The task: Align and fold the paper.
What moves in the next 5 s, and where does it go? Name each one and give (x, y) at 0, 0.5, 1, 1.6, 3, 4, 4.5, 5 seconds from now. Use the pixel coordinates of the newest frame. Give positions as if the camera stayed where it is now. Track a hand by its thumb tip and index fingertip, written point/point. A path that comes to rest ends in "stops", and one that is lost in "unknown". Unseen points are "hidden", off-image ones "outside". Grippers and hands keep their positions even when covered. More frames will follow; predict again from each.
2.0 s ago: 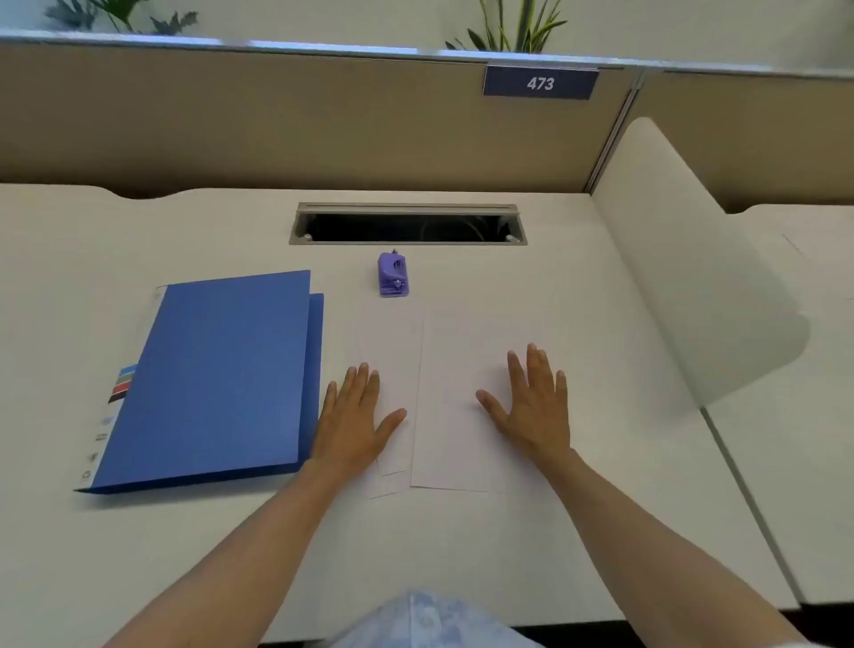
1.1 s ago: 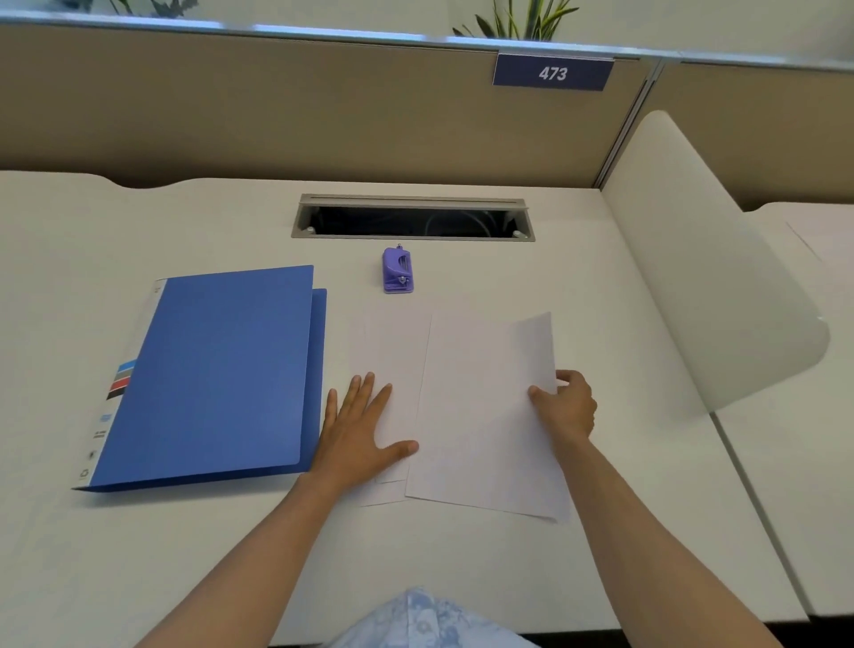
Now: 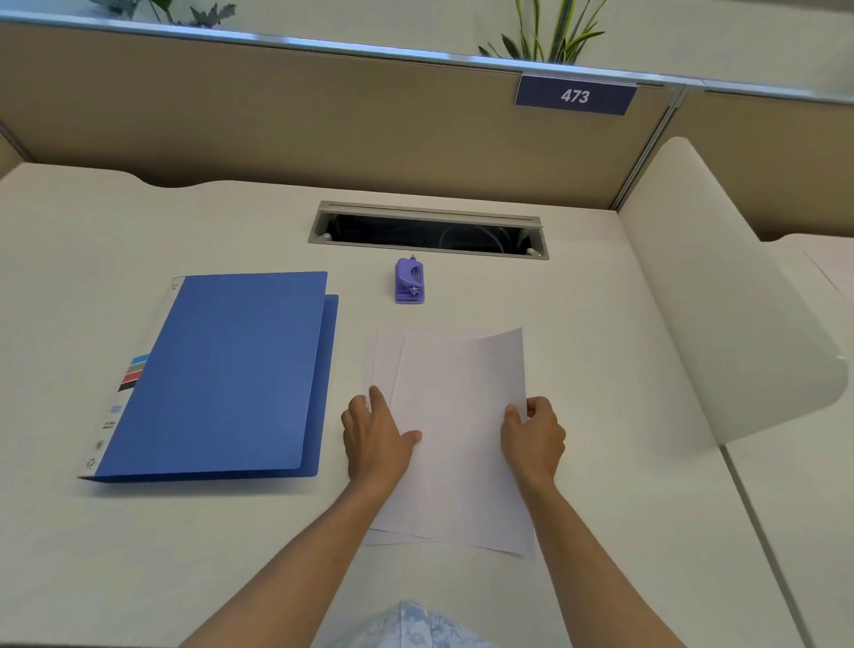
stack of white paper sheets: (451, 434) (452, 431) (470, 419) (466, 447) (460, 432) (474, 313) (460, 354) (458, 357)
left hand: (418, 425)/(369, 385) (411, 408)/(381, 384) (425, 414)/(418, 386) (398, 429)/(359, 393) (410, 412)/(385, 370) (400, 333)/(383, 308) (406, 362)/(397, 338) (415, 366)/(399, 339)
right hand: (517, 406)/(522, 407) (517, 406)/(524, 406) (523, 408)/(526, 398) (522, 435)/(527, 424) (510, 420)/(517, 409) (531, 342)/(546, 313) (504, 379)/(509, 359) (498, 380)/(506, 356)

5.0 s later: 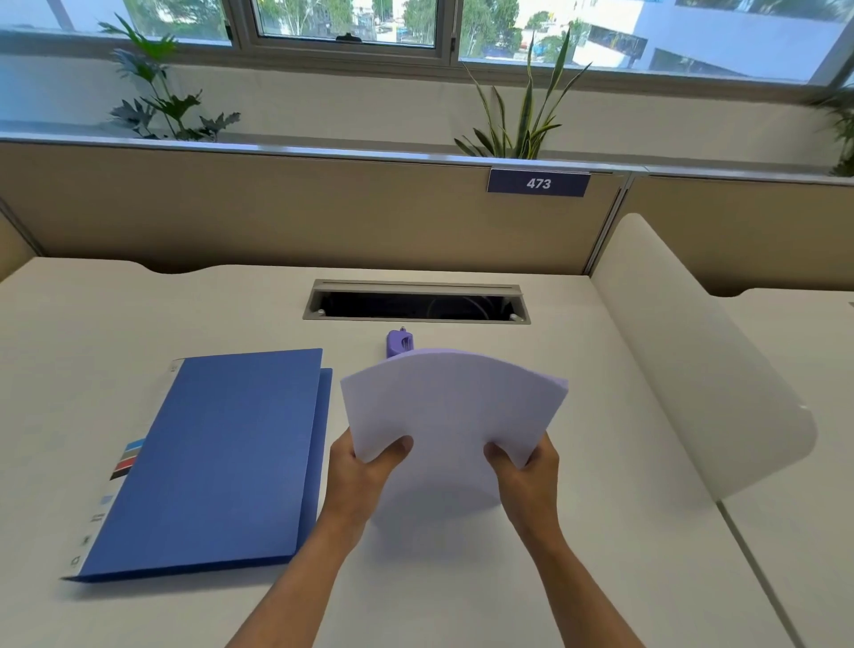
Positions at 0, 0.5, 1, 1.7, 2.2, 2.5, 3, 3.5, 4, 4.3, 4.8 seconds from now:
stack of white paper sheets: (448, 428) (450, 428) (428, 400) (461, 461) (462, 421) (453, 447) (458, 431) (474, 456) (471, 472) (465, 469) (466, 466)
left hand: (407, 438)/(391, 412) (401, 439)/(394, 417) (399, 425)/(392, 403) (346, 442)/(363, 433) (378, 422)/(373, 402) (384, 455)/(368, 429) (394, 447)/(384, 424) (454, 488)/(431, 423) (447, 501)/(430, 427) (447, 496)/(429, 431) (456, 498)/(435, 433)
right hand: (489, 449)/(494, 424) (484, 445)/(489, 429) (493, 475)/(492, 456) (529, 488)/(536, 460) (540, 443)/(546, 418) (518, 470)/(522, 445) (510, 463)/(509, 447) (486, 466)/(490, 462) (475, 475)/(479, 471) (516, 448)/(485, 438) (473, 489)/(494, 439)

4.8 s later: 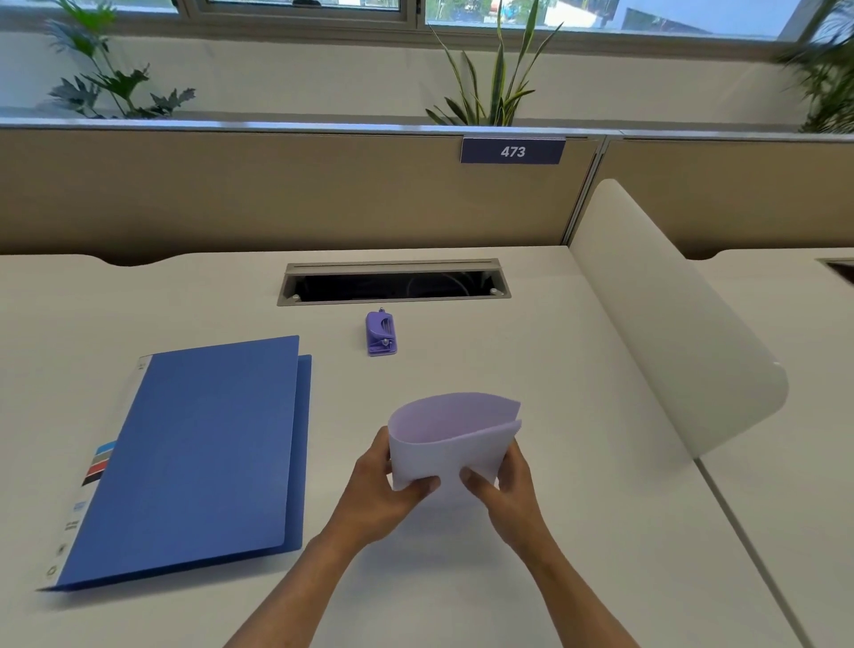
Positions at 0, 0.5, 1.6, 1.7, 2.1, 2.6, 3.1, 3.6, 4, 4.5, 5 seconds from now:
stack of white paper sheets: (451, 445) (452, 448) (449, 459) (449, 460) (444, 458) (443, 452) (443, 448) (445, 450) (445, 448) (453, 431) (453, 476)
left hand: (443, 477)/(418, 414) (439, 467)/(420, 427) (438, 479)/(419, 451) (432, 489)/(418, 457) (394, 506)/(400, 494) (390, 497)/(394, 497) (386, 502)/(401, 496) (376, 504)/(393, 490) (381, 505)/(397, 480) (408, 444)/(398, 411) (395, 448)/(417, 444)
right hand: (459, 466)/(478, 416) (470, 465)/(468, 426) (462, 461)/(457, 441) (463, 462)/(458, 442) (463, 465)/(458, 451) (463, 464)/(457, 450) (461, 463)/(459, 461) (464, 464)/(463, 467) (462, 464)/(462, 463) (469, 436)/(466, 413) (485, 464)/(487, 438)

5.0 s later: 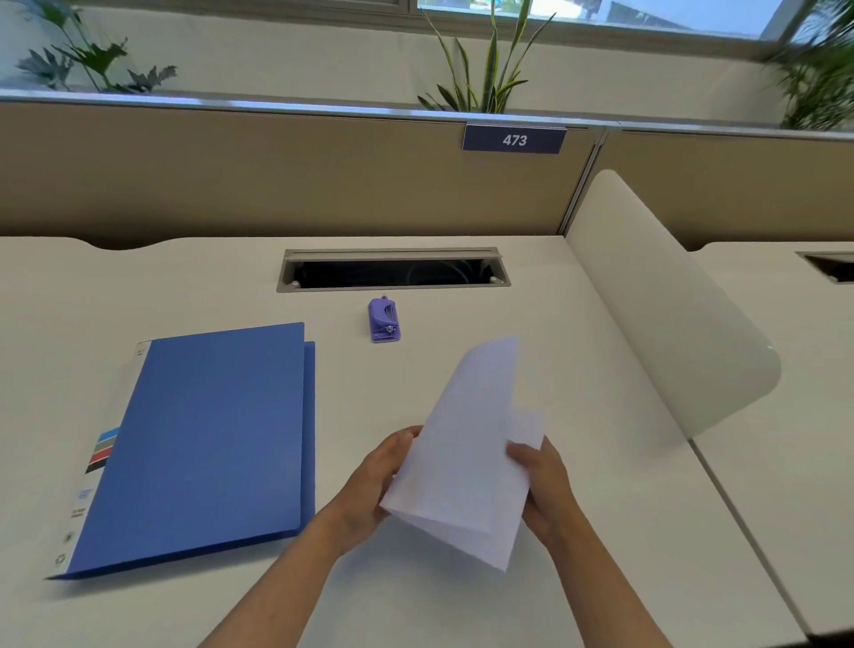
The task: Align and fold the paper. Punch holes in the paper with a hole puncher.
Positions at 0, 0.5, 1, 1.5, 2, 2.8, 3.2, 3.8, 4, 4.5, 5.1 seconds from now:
stack of white paper sheets: (467, 457) (448, 450) (455, 433) (481, 418) (487, 417) (494, 400) (495, 415) (500, 451) (501, 454) (500, 461) (497, 464)
purple hole puncher: (384, 319) (384, 319) (384, 319) (384, 319) (384, 319) (386, 320) (389, 382) (410, 442) stops
left hand: (411, 430)/(431, 427) (370, 418)/(384, 413) (392, 394)/(392, 385) (431, 369)/(436, 364) (436, 368)/(442, 361) (379, 315)/(380, 330) (379, 376)/(384, 392) (400, 441)/(400, 457) stops
right hand: (497, 445)/(496, 421) (505, 481)/(521, 451) (531, 459)/(535, 434) (520, 404)/(513, 385) (521, 397)/(514, 384) (528, 386)/(524, 370) (530, 401)/(525, 383) (537, 437)/(532, 417) (537, 438)/(532, 419) (538, 446)/(534, 427) (536, 447)/(532, 429)

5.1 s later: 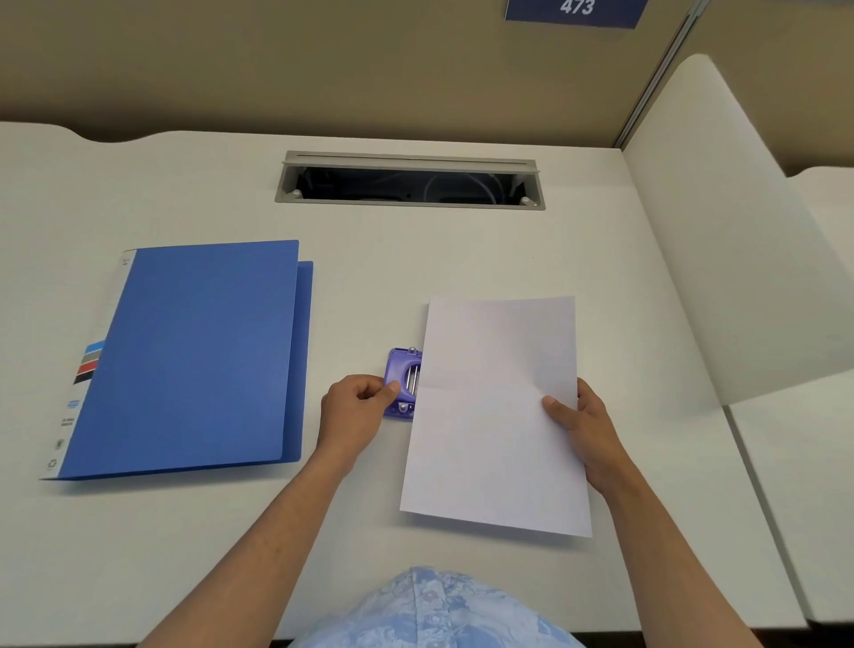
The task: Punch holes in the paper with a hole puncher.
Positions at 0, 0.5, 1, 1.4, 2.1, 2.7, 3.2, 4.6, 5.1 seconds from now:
stack of white paper sheets: (498, 412) (503, 415) (499, 409) (491, 403) (482, 400) stops
left hand: (393, 380)/(392, 396) (393, 381)/(392, 392) (392, 381)/(391, 396) (393, 381)/(391, 396) (396, 389)/(400, 395) (382, 382)/(383, 375) (373, 382)/(384, 363) stops
right hand: (544, 400)/(542, 379) (547, 403)/(546, 381) (542, 398)/(542, 376) (536, 391)/(537, 369) (529, 387)/(531, 368) (525, 390)/(524, 367) (524, 388)/(523, 367) (520, 382)/(517, 360) (516, 381)/(518, 362)

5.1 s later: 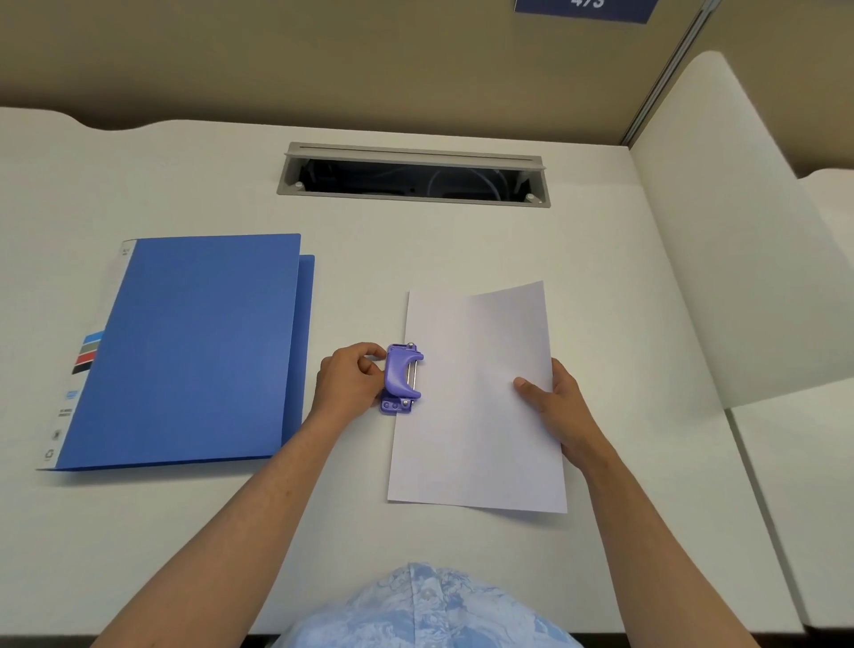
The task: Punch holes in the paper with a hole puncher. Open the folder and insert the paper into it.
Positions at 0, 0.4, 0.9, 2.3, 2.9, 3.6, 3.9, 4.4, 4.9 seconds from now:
stack of white paper sheets: (476, 398) (476, 397) (476, 397) (515, 406) (537, 392) (518, 373) (501, 387) (467, 424) (440, 470)
purple hole puncher: (402, 378) (403, 378) (406, 379) (404, 380) (444, 290) (448, 252) stops
blue folder: (187, 350) (187, 350) (187, 350) (187, 350) (187, 350) (187, 350) (187, 350) (174, 360) (211, 412)
left hand: (375, 375)/(383, 359) (382, 327)/(376, 342) (390, 330)/(386, 304) (393, 349)/(387, 366) (439, 260)/(436, 279) (417, 266)/(413, 257) (351, 315)/(335, 279) (278, 367)/(264, 314) (295, 356)/(296, 306)
right hand: (518, 380)/(520, 361) (517, 381)/(519, 362) (518, 380)/(520, 361) (557, 392)/(560, 368) (582, 383)/(588, 360) (557, 366)/(563, 345) (540, 379)/(542, 359) (507, 412)/(510, 389) (484, 460)/(490, 431)

